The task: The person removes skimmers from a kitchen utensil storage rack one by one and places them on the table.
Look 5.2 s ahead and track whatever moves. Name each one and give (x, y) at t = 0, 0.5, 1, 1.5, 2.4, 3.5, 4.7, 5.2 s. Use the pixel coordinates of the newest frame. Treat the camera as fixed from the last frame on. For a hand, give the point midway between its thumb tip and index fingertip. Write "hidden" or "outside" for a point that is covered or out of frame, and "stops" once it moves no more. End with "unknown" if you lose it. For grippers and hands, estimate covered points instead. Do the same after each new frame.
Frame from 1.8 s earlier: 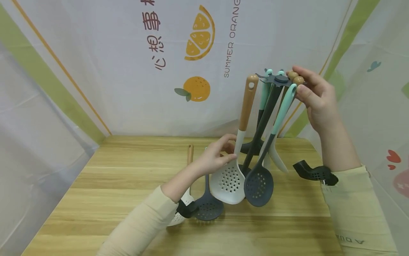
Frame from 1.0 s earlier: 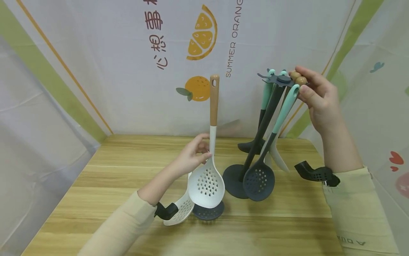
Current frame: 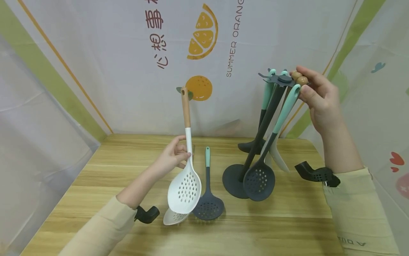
white skimmer with wooden handle: (190, 156) (176, 163) (172, 166) (170, 171) (171, 179) (171, 184) (171, 188) (171, 188)
left hand: (187, 146) (174, 151) (170, 155) (168, 158) (171, 169) (170, 177) stops

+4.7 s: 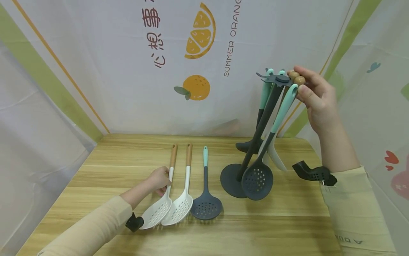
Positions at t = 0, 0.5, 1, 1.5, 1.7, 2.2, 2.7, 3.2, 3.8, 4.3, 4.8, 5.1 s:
left hand: (166, 179) (166, 179) (165, 174) (168, 164) (169, 162) (176, 151) (183, 142) (197, 136) (214, 136) (228, 135) (245, 139) (253, 140)
right hand: (294, 76) (295, 77) (294, 77) (295, 78) (294, 78) (294, 78) (295, 79) (295, 79) (298, 77) (303, 76) stops

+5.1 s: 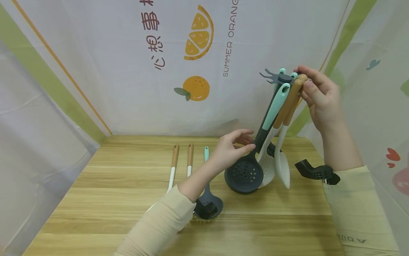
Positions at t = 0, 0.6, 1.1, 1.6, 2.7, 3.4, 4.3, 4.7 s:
gray skimmer with mint handle: (259, 139) (261, 138) (261, 138) (260, 139) (251, 137) (235, 136) (204, 139) (191, 140)
left hand: (251, 139) (258, 138) (260, 136) (259, 135) (252, 131) (234, 130) (203, 130) (190, 132)

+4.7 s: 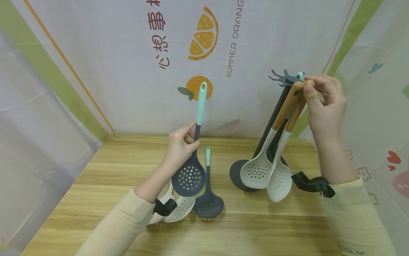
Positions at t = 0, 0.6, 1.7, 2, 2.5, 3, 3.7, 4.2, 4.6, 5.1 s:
gray skimmer with mint handle: (196, 138) (182, 143) (154, 150) (148, 151) (148, 157) (147, 162) (147, 169) (148, 174) (150, 176) (150, 177)
left hand: (194, 131) (179, 134) (150, 139) (145, 140) (145, 145) (144, 152) (146, 160) (146, 164) (148, 166) (149, 167)

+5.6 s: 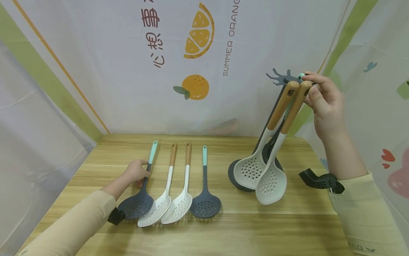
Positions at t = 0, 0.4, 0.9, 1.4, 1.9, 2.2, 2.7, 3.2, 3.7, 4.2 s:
dark rotating utensil rack: (262, 132) (261, 132) (262, 132) (262, 132) (266, 132) (270, 136) (271, 136) (272, 134) stops
left hand: (144, 169) (143, 171) (142, 175) (142, 176) (142, 176) (144, 175) (146, 167) (152, 154) (164, 141) (178, 134)

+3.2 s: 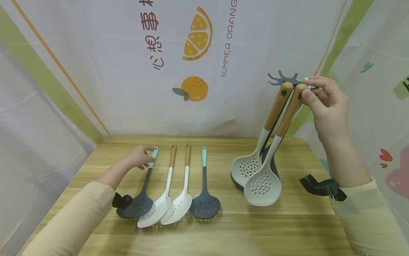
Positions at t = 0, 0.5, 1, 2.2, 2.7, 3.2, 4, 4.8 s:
left hand: (152, 155) (164, 142) (177, 135) (213, 128) (229, 130) (243, 131) (259, 133) (263, 134)
right hand: (300, 87) (299, 87) (299, 88) (310, 83) stops

